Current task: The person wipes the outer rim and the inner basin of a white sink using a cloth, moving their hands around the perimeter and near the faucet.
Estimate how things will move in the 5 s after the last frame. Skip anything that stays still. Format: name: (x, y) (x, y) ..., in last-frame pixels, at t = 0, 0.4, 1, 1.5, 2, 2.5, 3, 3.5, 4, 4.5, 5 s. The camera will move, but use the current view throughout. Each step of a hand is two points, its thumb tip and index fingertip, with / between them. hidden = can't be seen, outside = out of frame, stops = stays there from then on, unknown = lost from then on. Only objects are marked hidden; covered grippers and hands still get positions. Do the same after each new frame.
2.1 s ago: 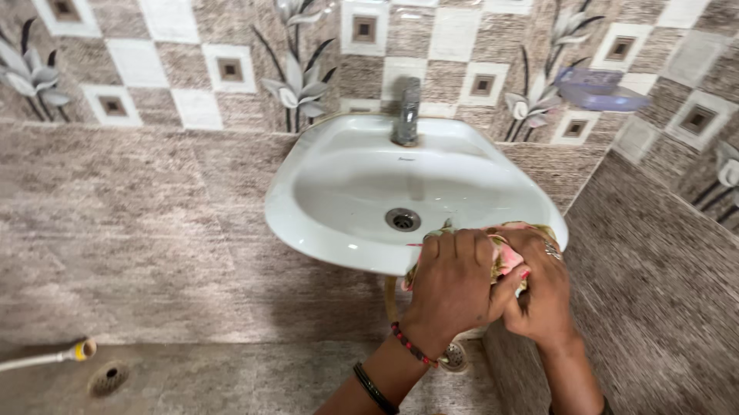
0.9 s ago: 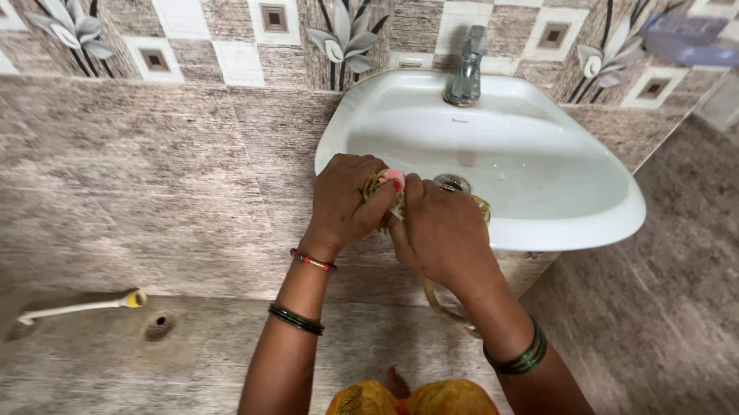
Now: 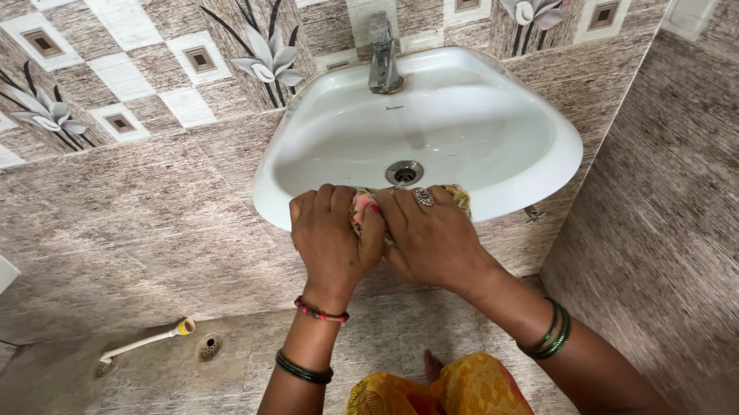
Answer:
pink and olive patterned cloth: (365, 205) (434, 201) (524, 176) (540, 175) (508, 191) (380, 197) (353, 199) (394, 204) (533, 174) (562, 158) (414, 183)
left hand: (370, 205)/(361, 203) (448, 205)/(418, 206) (542, 186)/(496, 191) (562, 189)/(513, 187) (510, 205)/(479, 188) (375, 214)/(365, 197) (348, 201)/(346, 198) (398, 210)/(386, 209) (550, 188)/(504, 198) (577, 161)/(534, 177) (412, 190)/(409, 186)
right hand: (382, 241)/(379, 199) (451, 235)/(450, 191) (535, 197)/(524, 164) (547, 192)/(535, 165) (503, 240)/(485, 170) (383, 242)/(394, 185) (363, 244)/(369, 192) (415, 255)/(409, 196) (543, 198)/(531, 174) (560, 187)/(561, 175) (428, 218)/(438, 190)

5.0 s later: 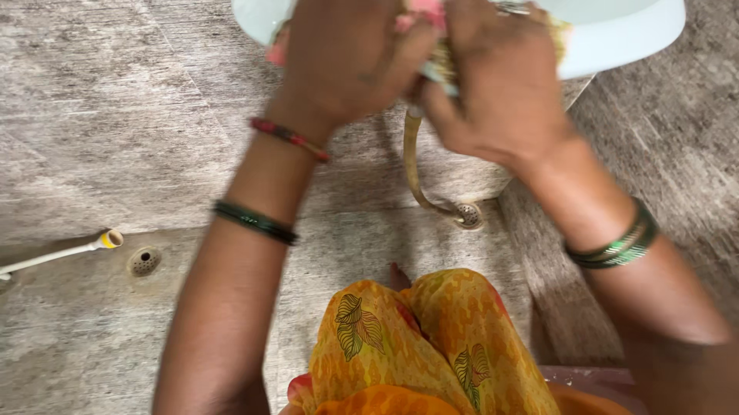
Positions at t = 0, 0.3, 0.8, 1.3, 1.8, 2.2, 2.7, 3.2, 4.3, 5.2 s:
pink and olive patterned cloth: (425, 16) (347, 22) (393, 41) (517, 44) (587, 44) (550, 30) (353, 35) (348, 37) (578, 39) (327, 40)
left hand: (428, 15)/(415, 23) (335, 32)/(331, 52) (393, 47)/(370, 62) (542, 47)/(479, 61) (615, 52)/(529, 59) (564, 36)/(497, 55) (343, 40)/(338, 49) (341, 44)/(327, 60) (592, 39)/(533, 40) (315, 28)/(330, 53)
right hand: (434, 73)/(450, 33) (358, 91)/(381, 37) (407, 102)/(425, 45) (529, 82)/(522, 52) (582, 87)/(583, 49) (546, 78)/(557, 47) (361, 93)/(381, 27) (368, 105)/(382, 37) (572, 87)/(588, 55) (328, 103)/(359, 50)

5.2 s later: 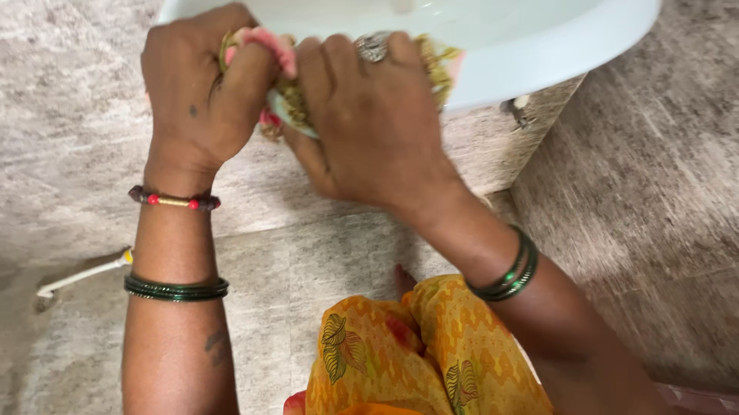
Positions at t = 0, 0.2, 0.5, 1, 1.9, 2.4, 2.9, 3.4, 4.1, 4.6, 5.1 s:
pink and olive patterned cloth: (273, 50) (256, 46) (312, 48) (504, 17) (585, 17) (419, 38) (373, 45) (487, 37) (600, 18) (425, 12) (283, 37)
left hand: (253, 38)/(281, 64) (241, 38)/(257, 72) (291, 40)/(293, 71) (520, 14)/(464, 37) (603, 37)/(521, 8) (418, 72)/(391, 38) (367, 63)/(346, 70) (503, 42)/(446, 45) (609, 28)/(530, 13) (416, 39)/(387, 13) (276, 38)/(282, 51)
right hand: (284, 119)/(310, 58) (272, 125)/(296, 63) (326, 117)/(347, 55) (529, 78)/(520, 18) (585, 66)/(602, 40) (441, 110)/(445, 35) (394, 134)/(412, 43) (482, 109)/(507, 33) (567, 87)/(601, 36) (407, 92)/(445, 29) (300, 114)/(316, 48)

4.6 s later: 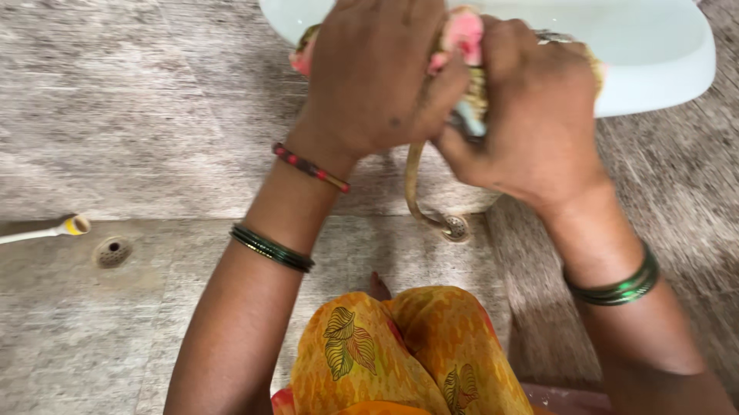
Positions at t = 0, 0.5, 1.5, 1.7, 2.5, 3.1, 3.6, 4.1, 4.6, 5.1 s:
pink and olive patterned cloth: (465, 37) (325, 39) (562, 54) (584, 56) (580, 54) (398, 47) (351, 45) (425, 58) (515, 66) (569, 82)
left hand: (456, 59)/(430, 33) (318, 38)/(318, 51) (588, 59)/(519, 77) (614, 58)/(542, 78) (595, 83)/(530, 57) (398, 65)/(378, 51) (348, 47)/(334, 58) (434, 67)/(397, 77) (535, 68)/(483, 75) (622, 73)/(565, 87)
right hand: (436, 106)/(480, 54) (327, 114)/(356, 54) (555, 113)/(564, 65) (571, 113)/(583, 59) (546, 119)/(578, 65) (397, 108)/(427, 40) (351, 121)/(382, 61) (435, 124)/(460, 63) (511, 120)/(528, 82) (554, 154)/(578, 100)

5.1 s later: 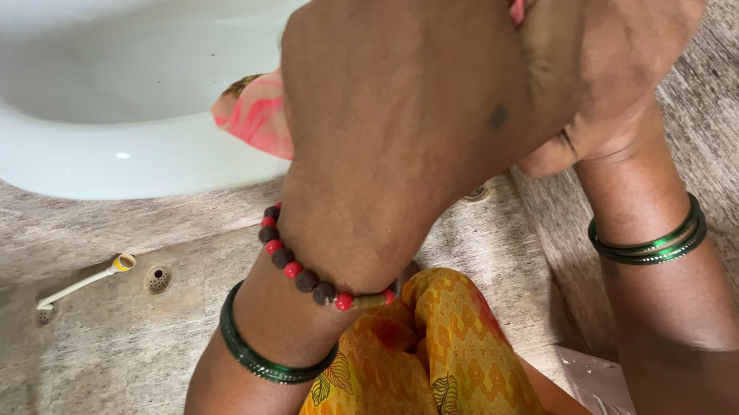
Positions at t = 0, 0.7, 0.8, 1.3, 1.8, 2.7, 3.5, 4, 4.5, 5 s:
pink and olive patterned cloth: (515, 9) outside outside (360, 49) (205, 64) (369, 35) outside outside outside (278, 38)
left hand: outside/(489, 27) (596, 5)/outside (602, 7)/outside (356, 94)/(298, 29) (193, 82)/(183, 74) (382, 47)/(333, 51) outside outside/(486, 6) (439, 31)/(372, 9) (276, 64)/(243, 47)
right hand: (525, 114)/(553, 25) (543, 69)/outside (541, 66)/outside (373, 116)/outside (245, 152)/(244, 39) (382, 104)/(396, 15) (551, 49)/outside (537, 44)/outside (413, 99)/(442, 1) (308, 108)/(318, 18)

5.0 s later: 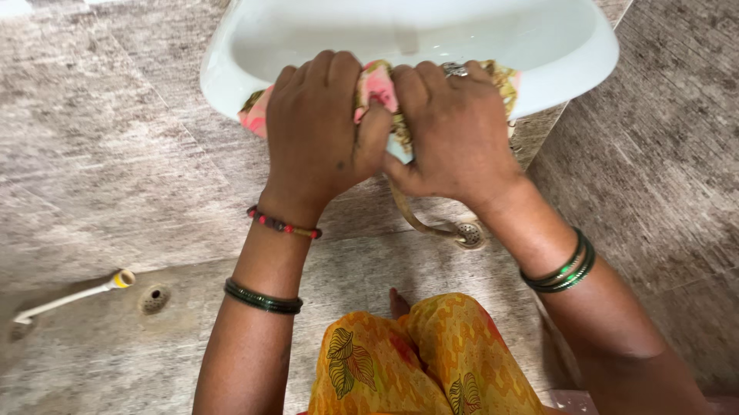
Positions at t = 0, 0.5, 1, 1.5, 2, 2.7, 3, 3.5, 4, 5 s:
pink and olive patterned cloth: (378, 88) (332, 90) (375, 92) (425, 91) (475, 89) (542, 63) (548, 58) (494, 82) (292, 73) (289, 95)
left hand: (378, 103)/(357, 91) (335, 91)/(318, 99) (378, 93)/(356, 113) (439, 92)/(401, 113) (495, 85)/(445, 94) (574, 46)/(530, 84) (576, 61)/(512, 75) (501, 101)/(457, 86) (282, 60)/(282, 92) (275, 87)/(279, 90)
right hand: (384, 136)/(403, 78) (342, 154)/(360, 90) (380, 155)/(403, 81) (431, 151)/(450, 84) (495, 133)/(492, 89) (533, 129)/(544, 90) (534, 105)/(549, 76) (481, 131)/(503, 69) (285, 128)/(336, 100) (298, 143)/(322, 100)

